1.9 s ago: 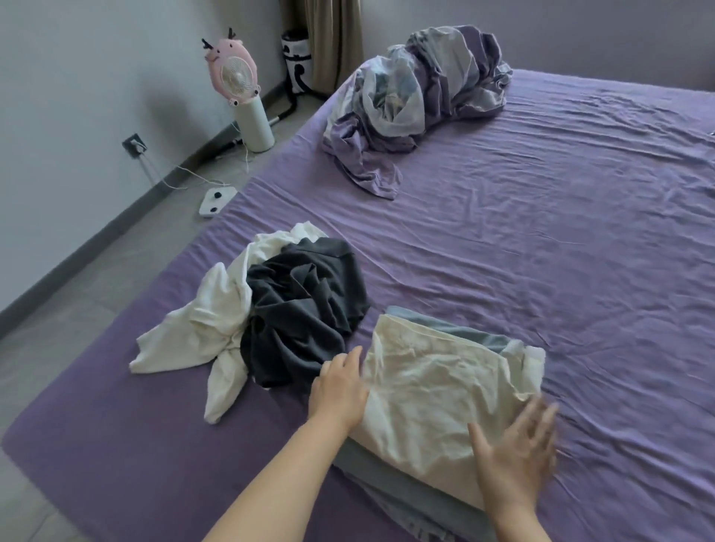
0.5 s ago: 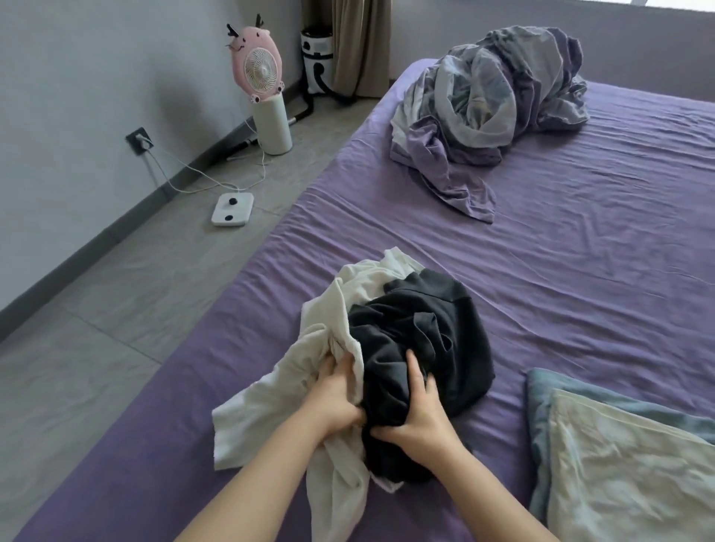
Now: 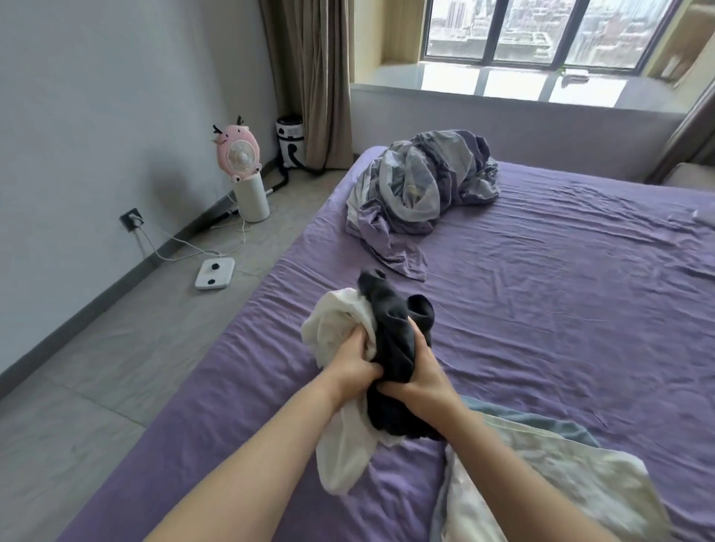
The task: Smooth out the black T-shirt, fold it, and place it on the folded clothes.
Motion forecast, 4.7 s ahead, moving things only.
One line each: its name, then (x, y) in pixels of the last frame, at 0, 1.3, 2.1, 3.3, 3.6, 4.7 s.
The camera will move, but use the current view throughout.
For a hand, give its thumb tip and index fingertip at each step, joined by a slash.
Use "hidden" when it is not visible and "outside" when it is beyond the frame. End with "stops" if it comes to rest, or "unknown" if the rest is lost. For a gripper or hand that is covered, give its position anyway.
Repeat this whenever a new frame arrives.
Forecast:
black T-shirt: (398, 346) outside outside hidden hidden hidden
white T-shirt: (341, 374) outside outside outside stops
left hand: (379, 371)/(383, 325) outside outside outside unknown
right hand: (378, 388)/(396, 318) outside outside unknown

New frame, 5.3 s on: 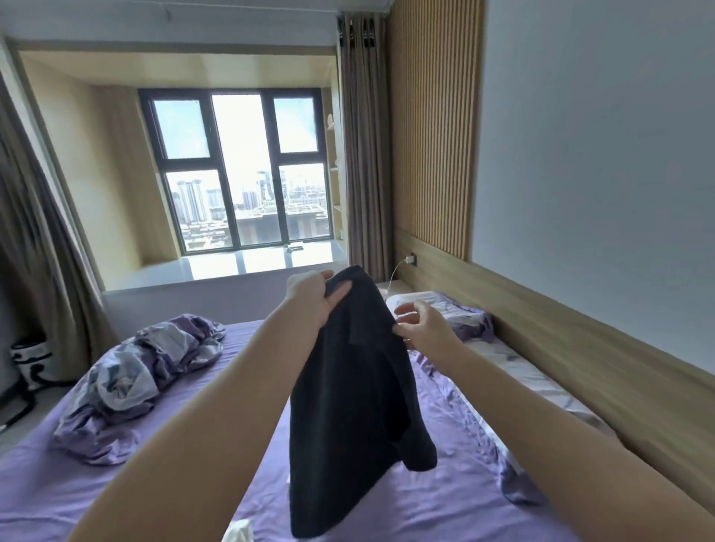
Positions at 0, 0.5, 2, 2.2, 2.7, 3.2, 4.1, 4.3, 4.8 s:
black T-shirt: (349, 402) (363, 425) (356, 371) (363, 402) (377, 466) outside outside outside outside
left hand: (338, 279)/(341, 272) (349, 330)/(359, 289) (357, 235)/(352, 234) (323, 269)/(320, 267) (305, 328)/(303, 326) (317, 385)/(312, 395) (354, 540)/outside (344, 522)/(350, 517) (326, 517)/(324, 519)
right hand: (394, 328)/(393, 315) (361, 301)/(361, 299) (401, 370)/(392, 346) (428, 354)/(424, 356) (455, 341)/(449, 334) (501, 367)/(488, 355) (477, 513)/(481, 514) (464, 501)/(463, 505) (445, 485)/(429, 480)

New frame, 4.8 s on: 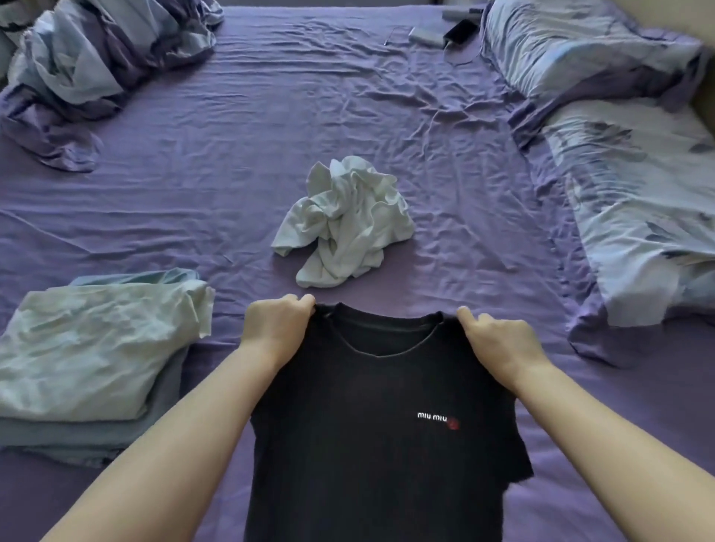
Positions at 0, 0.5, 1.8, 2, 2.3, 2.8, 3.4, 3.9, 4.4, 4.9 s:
black T-shirt: (380, 430) (386, 400) (372, 399) (378, 403) (382, 413) (382, 413) (384, 408) (383, 410) (385, 419) (382, 440)
left hand: (297, 318)/(292, 322) (336, 301)/(331, 289) (472, 377)/(460, 332) (432, 358)/(438, 328) (405, 380)/(406, 345) (319, 342)/(310, 303) (292, 331)/(280, 331) (280, 330)/(267, 328) (303, 336)/(311, 322) (339, 375)/(329, 338)
right hand: (496, 332)/(471, 314) (440, 320)/(455, 301) (477, 385)/(508, 339) (446, 381)/(470, 340) (439, 366)/(458, 332) (340, 355)/(342, 324) (314, 345)/(315, 314) (318, 366)/(320, 328) (348, 386)/(353, 348) (360, 400)/(369, 365)

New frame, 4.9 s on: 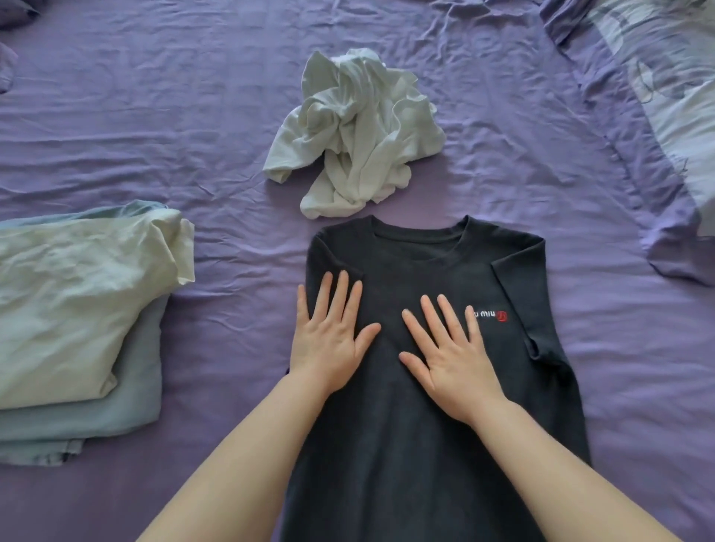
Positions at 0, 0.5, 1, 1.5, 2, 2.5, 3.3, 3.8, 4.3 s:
black T-shirt: (430, 386) (430, 386) (430, 386) (430, 386) (425, 378) (431, 374) (430, 345) (434, 315) (432, 309)
left hand: (373, 321)/(353, 277) (408, 493)/(387, 429) outside outside outside (306, 479)/(318, 456) (292, 303)/(300, 291) (306, 226)/(300, 220) (417, 284)/(410, 257)
right hand: (404, 349)/(409, 305) (455, 508)/(457, 443) outside outside outside/(529, 534) (563, 470)/(548, 448) (551, 304)/(551, 297) (534, 226)/(542, 226) (464, 269)/(460, 251)

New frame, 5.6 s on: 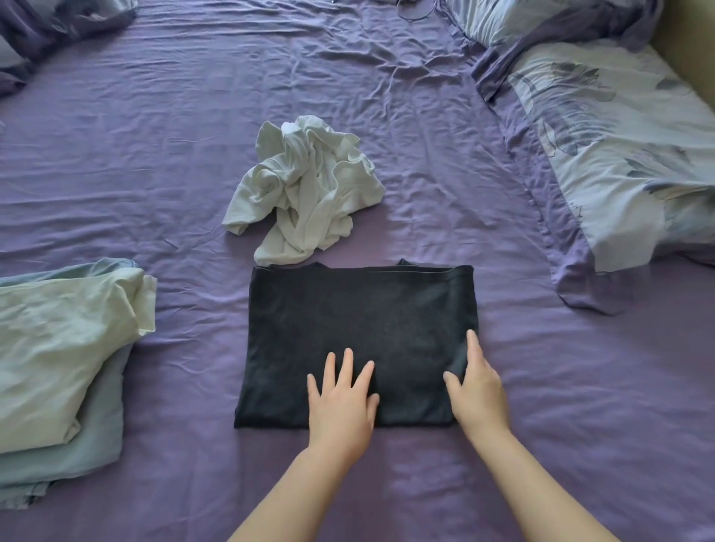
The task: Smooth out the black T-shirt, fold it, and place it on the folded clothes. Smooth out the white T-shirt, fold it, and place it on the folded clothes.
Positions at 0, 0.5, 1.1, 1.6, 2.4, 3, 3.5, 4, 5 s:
black T-shirt: (360, 344) (323, 337) (322, 350) (314, 355) (299, 352) (23, 326) (16, 366) (49, 332) (49, 332)
left hand: (374, 388)/(369, 355) (320, 360)/(317, 344) (333, 365)/(321, 362) (252, 373)/(240, 376) (246, 349)/(255, 355) outside outside outside (307, 155)/(285, 125)
right hand: (450, 371)/(471, 329) (334, 354)/(322, 330) (348, 287)/(332, 287) (280, 306)/(252, 269) (318, 329)/(314, 289) (33, 303)/outside (12, 355)/(8, 301) (23, 368)/(62, 306) (345, 181)/(346, 150)

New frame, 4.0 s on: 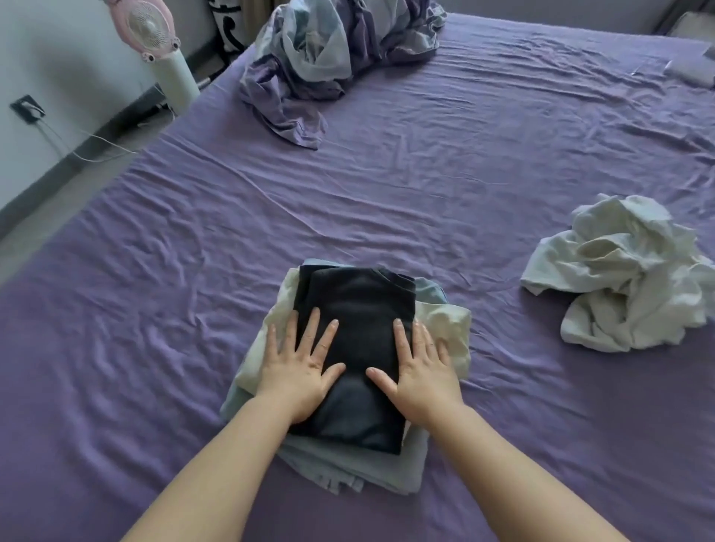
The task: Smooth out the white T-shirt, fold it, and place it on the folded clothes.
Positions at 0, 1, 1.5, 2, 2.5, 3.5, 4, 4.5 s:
white T-shirt: (626, 272) (626, 272) (650, 278) outside hidden hidden hidden hidden
crumpled white garment: hidden hidden hidden (710, 249) outside stops
left hand: (341, 359)/(330, 317) (703, 258)/(678, 217) (670, 221)/(663, 211) outside unknown
right hand: (371, 364)/(399, 316) outside outside outside unknown

